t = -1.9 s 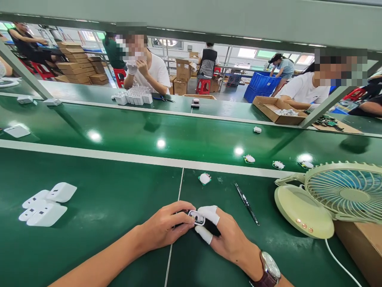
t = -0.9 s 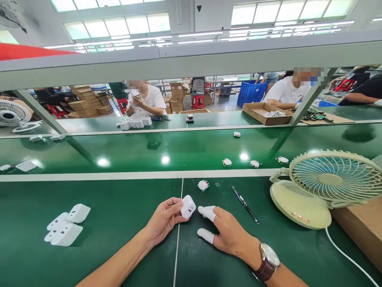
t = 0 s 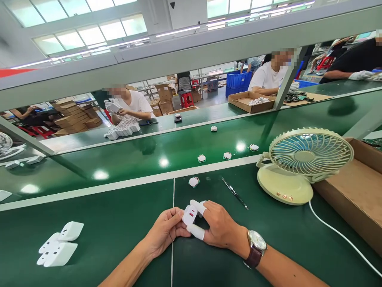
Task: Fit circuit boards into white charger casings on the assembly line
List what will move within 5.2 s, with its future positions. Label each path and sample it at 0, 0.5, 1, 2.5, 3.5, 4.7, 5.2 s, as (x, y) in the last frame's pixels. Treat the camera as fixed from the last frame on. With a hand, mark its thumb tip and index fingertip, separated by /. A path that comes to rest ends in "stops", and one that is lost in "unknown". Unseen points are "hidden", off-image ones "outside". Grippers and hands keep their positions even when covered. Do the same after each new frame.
white charger casing: (189, 215) (189, 211) (139, 170) (38, 188) stops
white charger casing: (71, 231) (71, 231) (71, 231) (184, 213) (184, 212) (181, 211) (179, 214)
circuit board with white pad: (253, 147) (253, 147) (253, 147) (208, 156) (198, 178) (193, 209) (184, 210)
circuit board with white pad: (227, 155) (227, 155) (227, 155) (227, 155) (227, 155) (182, 186) (180, 184)
left hand: (185, 210)/(186, 218) (183, 205)/(181, 212) (142, 171)/(140, 168) (177, 222)/(184, 209) (176, 220)/(182, 208) (179, 178)/(182, 181) (185, 216)/(187, 196)
right hand: (191, 224)/(191, 207) (191, 221)/(190, 204) (197, 217)/(190, 209) (209, 162)/(206, 157) (199, 184)/(195, 176) (203, 208)/(196, 202) (197, 213)/(189, 207)

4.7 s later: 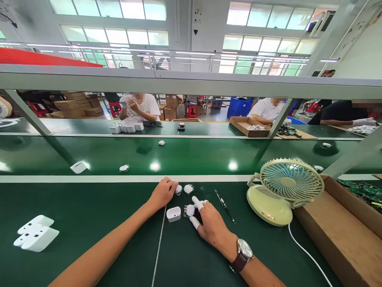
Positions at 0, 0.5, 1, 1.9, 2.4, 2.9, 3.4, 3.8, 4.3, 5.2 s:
white charger casing: (174, 214) (171, 216) (173, 218) (170, 213) (173, 219) (175, 223) (178, 222) (179, 222) (180, 220) (171, 205)
circuit board with white pad: (190, 210) (183, 211) (182, 211) (185, 209) (180, 213) (180, 214) (177, 217) hidden hidden hidden
left hand: (176, 181)/(178, 186) (176, 220)/(182, 200) (178, 218)/(182, 201) (169, 219)/(177, 204) (178, 224)/(180, 205) (178, 224)/(183, 208) (180, 231)/(185, 211) (176, 229)/(180, 224) (176, 227)/(179, 228) (170, 200)/(168, 205)
right hand: (194, 214)/(189, 207) (189, 218)/(182, 211) (194, 224)/(181, 214) (191, 213)/(185, 201) (188, 221)/(184, 203) (188, 222)/(183, 202) (185, 225)/(179, 213) (185, 224)/(176, 214) (186, 225)/(175, 215) (185, 229)/(181, 208)

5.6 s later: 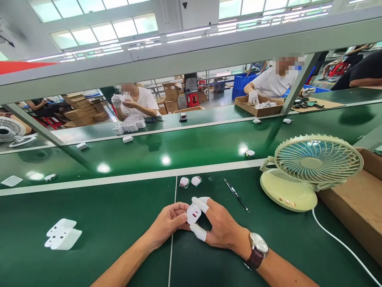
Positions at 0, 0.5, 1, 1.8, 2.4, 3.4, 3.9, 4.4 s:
white charger casing: (193, 213) (190, 213) (189, 212) (181, 201) (180, 199) (177, 199) (177, 198) (174, 198)
black metal tweezers: (236, 195) (236, 195) (236, 195) (206, 202) (198, 205) (200, 199) (220, 185) (229, 190)
left hand: (189, 213)/(192, 212) (190, 214)/(193, 219) (191, 216)/(191, 218) (184, 204)/(184, 206) (184, 204)/(182, 205) (182, 202)/(182, 204) (180, 200)/(181, 203) (179, 199)/(181, 203)
right hand: (196, 221)/(191, 200) (193, 222)/(190, 207) (194, 223)/(189, 202) (211, 201)/(206, 202) (207, 208)/(197, 205) (207, 201)/(198, 198) (227, 191)/(222, 189) (232, 190)/(230, 192)

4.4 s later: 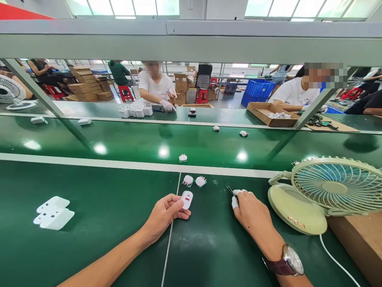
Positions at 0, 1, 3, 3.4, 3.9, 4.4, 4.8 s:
white charger casing: (186, 199) (66, 151) stops
white charger casing: (45, 215) (45, 215) (45, 215) (45, 215) (84, 217) (124, 219) (183, 210)
black metal tweezers: (235, 197) (217, 201) hidden (241, 194) stops
circuit board with white pad: (201, 182) (201, 182) (201, 182) (201, 182) (201, 189) (197, 199) (196, 198)
left hand: (185, 199)/(185, 202) (190, 181)/(188, 178) (34, 236)/(42, 224) (48, 226)/(54, 219) unknown
right hand: (238, 198)/(235, 199) (220, 204)/(216, 207) (223, 182)/(218, 179) (206, 189)/(199, 178) (205, 195)/(200, 185) (198, 206)/(193, 201) (202, 207)/(193, 199)

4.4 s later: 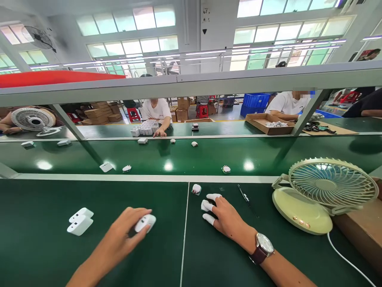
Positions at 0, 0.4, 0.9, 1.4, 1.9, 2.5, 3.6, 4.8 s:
white charger casing: (145, 223) (195, 214) (192, 218) (194, 216) (193, 218) (193, 218) (193, 214) (196, 217)
circuit board with white pad: (206, 206) (206, 206) (207, 209) (206, 212) (205, 213) (204, 212) (205, 214) (203, 217)
circuit board with white pad: (226, 169) (226, 169) (226, 169) (226, 169) (226, 169) (217, 185) (204, 188) (204, 188)
left hand: (147, 224)/(151, 212) (199, 217)/(206, 212) (194, 222)/(196, 212) (195, 223)/(196, 208) (195, 178)/(195, 168) (209, 191)/(211, 181) (193, 220)/(193, 197) (195, 225)/(198, 203)
right hand: (208, 211)/(203, 207) (212, 213)/(203, 206) (206, 215)/(204, 198) (208, 218)/(202, 204) (208, 218)/(204, 210) (209, 218)/(209, 214) (212, 217)/(205, 202) (207, 222)/(202, 204)

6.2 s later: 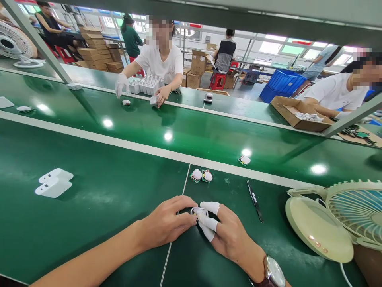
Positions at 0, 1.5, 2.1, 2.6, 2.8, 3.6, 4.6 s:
white charger casing: (199, 214) (198, 214) (196, 211) (195, 212) (195, 212) (193, 208) (188, 196)
black metal tweezers: (255, 200) (252, 198) (214, 222) (212, 220) (212, 219) (246, 198) (255, 209)
left hand: (192, 220)/(197, 223) (193, 220)/(197, 222) (192, 217)/(195, 205) (193, 217)/(196, 205) (193, 217)/(196, 205) (190, 214)/(199, 205) (188, 190)/(185, 191)
right hand: (207, 224)/(196, 217) (254, 194)/(255, 198) (221, 226)/(208, 217) (220, 225)/(209, 223) (222, 224)/(210, 220) (245, 197)/(244, 198) (204, 223)/(204, 200)

